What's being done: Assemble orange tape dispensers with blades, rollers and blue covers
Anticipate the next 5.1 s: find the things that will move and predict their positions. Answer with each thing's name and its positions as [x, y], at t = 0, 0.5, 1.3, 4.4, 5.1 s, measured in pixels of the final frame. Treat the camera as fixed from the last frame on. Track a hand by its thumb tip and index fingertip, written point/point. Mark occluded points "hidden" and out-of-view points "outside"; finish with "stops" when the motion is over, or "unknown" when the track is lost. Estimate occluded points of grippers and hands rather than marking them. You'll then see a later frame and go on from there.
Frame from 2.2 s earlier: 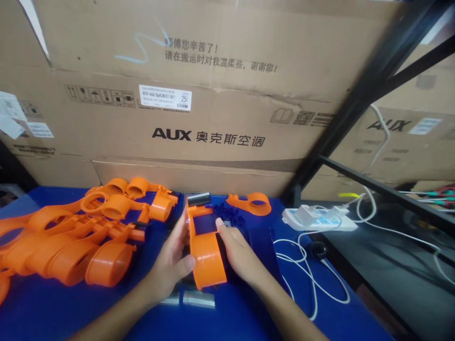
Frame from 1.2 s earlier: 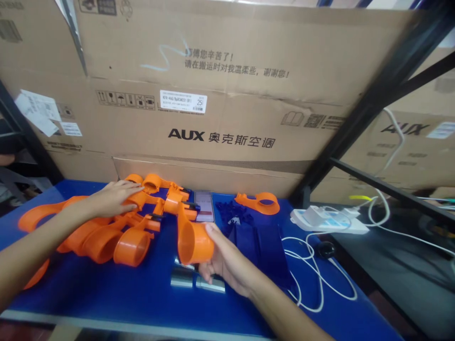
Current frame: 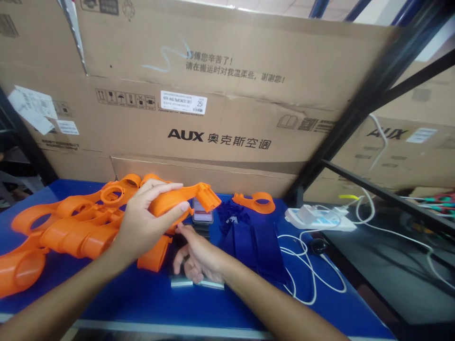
orange tape dispenser: [178, 200] [225, 213] [195, 224] [196, 248] [198, 251]
left hand: [185, 202]/[182, 186] [227, 220]/[223, 193] [195, 208]/[198, 216] [196, 211]/[203, 228] [202, 211]/[203, 223]
right hand: [180, 221]/[172, 241] [241, 190]/[236, 187] [217, 280]/[223, 286] [229, 210]/[225, 207] [225, 213]/[221, 211]

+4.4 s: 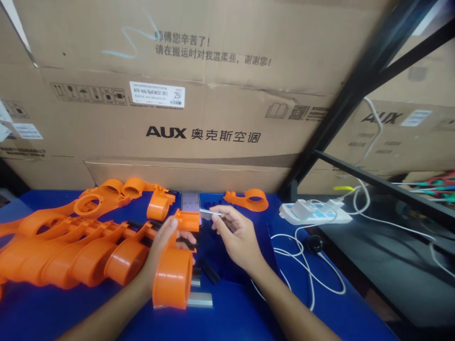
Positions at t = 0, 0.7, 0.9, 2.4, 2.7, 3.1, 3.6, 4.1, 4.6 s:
orange tape dispenser: [174, 265] [176, 270] [180, 270] [168, 266] [169, 266] [191, 279] [194, 281] [180, 281] [178, 279]
silver metal blade: [210, 214] [204, 216] [204, 214] [180, 208] [181, 210] [191, 217] [193, 221] [186, 220] [184, 219]
black roller: [210, 272] [210, 272] [210, 272] [207, 268] [208, 252] [207, 226] [195, 226] [187, 227] [186, 224]
left hand: [176, 218]/[187, 237] [182, 219]/[186, 231] [181, 220]/[187, 230] [172, 215]/[175, 228] [173, 217]/[176, 230] [193, 230]/[195, 225] [194, 231]/[198, 225] [187, 224]/[186, 229] [186, 222]/[183, 232]
right hand: [214, 214]/[211, 210] [209, 218]/[206, 215] [212, 215]/[209, 210] [203, 273]/[208, 263] [204, 255]/[207, 248] [208, 230]/[200, 218] [208, 231]/[198, 221] [207, 232]/[195, 215] [217, 223]/[225, 220]

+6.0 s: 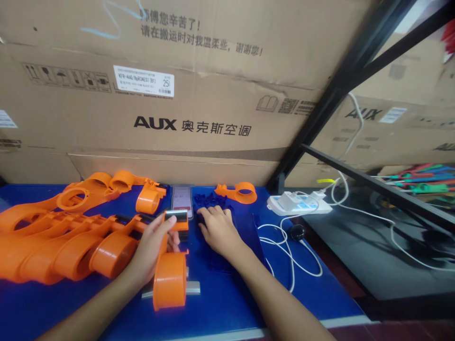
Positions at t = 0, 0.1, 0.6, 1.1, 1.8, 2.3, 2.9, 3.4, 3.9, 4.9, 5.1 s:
orange tape dispenser: [170, 269] [170, 269] [169, 268] [170, 271] [173, 272] [173, 274] [174, 277] [170, 290] [175, 279] [168, 265] [169, 265]
small blue plastic cover: hidden hidden [201, 212] [188, 218] [188, 221] [188, 222] [189, 230] [189, 233] [181, 227] hidden hidden
left hand: [177, 216]/[173, 222] [176, 215]/[174, 221] [175, 213]/[175, 222] [171, 211]/[178, 227] [181, 223]/[177, 226] [181, 224]/[179, 227] [182, 228]/[180, 230] [191, 244]/[176, 210] [188, 230]/[192, 218] [167, 210]/[185, 216] [167, 210]/[186, 218]
right hand: [203, 222]/[199, 214] [203, 222]/[198, 214] [201, 212]/[202, 208] [191, 225]/[190, 217] [189, 225]/[192, 226] [190, 228]/[194, 230] [191, 236]/[196, 238] [191, 221]/[181, 211] [185, 225]/[190, 215] [220, 232]/[211, 215] [220, 221]/[212, 209]

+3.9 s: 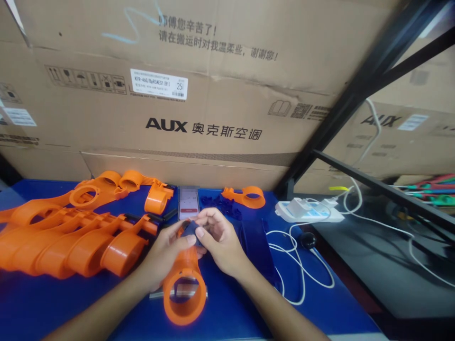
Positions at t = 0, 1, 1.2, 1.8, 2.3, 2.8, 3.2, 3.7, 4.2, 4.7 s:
orange tape dispenser: [185, 282] [177, 267] [177, 268] [183, 277] [176, 276] [185, 271] [191, 267] [198, 258] [198, 256] [194, 244]
small blue plastic cover: [191, 230] hidden hidden [186, 224] [183, 224] [180, 224] [177, 224] [182, 230] [184, 236] [181, 238]
flat dark blue cover plate: hidden [228, 237] [229, 237] [218, 224] [211, 253] [213, 239] [218, 238] [212, 234] [211, 234] [209, 235]
left hand: [198, 234]/[201, 221] [177, 212]/[193, 218] [177, 212]/[195, 221] [187, 221]/[198, 223] [176, 214]/[191, 210] unknown
right hand: [195, 228]/[199, 218] [227, 236]/[219, 219] [228, 226]/[220, 213] [224, 212]/[222, 201] [204, 275]/[187, 228] [212, 230]/[203, 231] [225, 227]/[210, 214] [205, 241]/[198, 207] [199, 241]/[198, 213] [195, 248]/[198, 213]

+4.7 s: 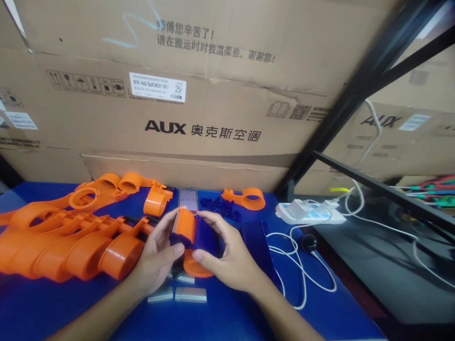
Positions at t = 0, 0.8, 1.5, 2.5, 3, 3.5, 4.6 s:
orange tape dispenser: [192, 246] [183, 234] [207, 241] [115, 190] [123, 200] stops
orange tape dispenser: [133, 181] [133, 181] [133, 181] [133, 181] [133, 181] [138, 179] [181, 209]
flat dark blue cover plate: [207, 238] [203, 245] [229, 219] hidden hidden hidden hidden
left hand: [181, 241]/[178, 207] [191, 240]/[181, 225] [205, 288]/[206, 228] [122, 190]/[117, 180] [125, 178]/[118, 184] [137, 169]/[129, 172] [168, 199]/[165, 190]
right hand: [192, 251]/[196, 215] [190, 259]/[195, 222] [237, 220]/[217, 222] [231, 235]/[201, 230] [232, 233]/[203, 231] [235, 230]/[206, 230] [224, 216]/[217, 196]

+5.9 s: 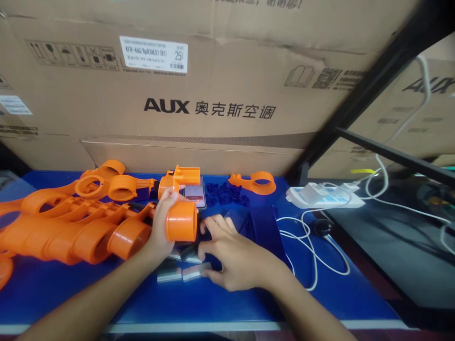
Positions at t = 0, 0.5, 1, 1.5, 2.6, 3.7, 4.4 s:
orange tape dispenser: [181, 210] [180, 209] [180, 207] [178, 207] [188, 245] [185, 240] [184, 240]
silver metal blade: [197, 272] [196, 266] [193, 263] [206, 267] stops
silver metal blade: [192, 258] [192, 258] [192, 258] [191, 252] [229, 194] [221, 195] [210, 189]
right hand: [206, 272]/[207, 261] [209, 259]/[208, 260] [208, 255]/[209, 257] [206, 241]/[208, 244] [233, 195]/[235, 192] [229, 199]/[225, 198] [226, 200]/[220, 190]

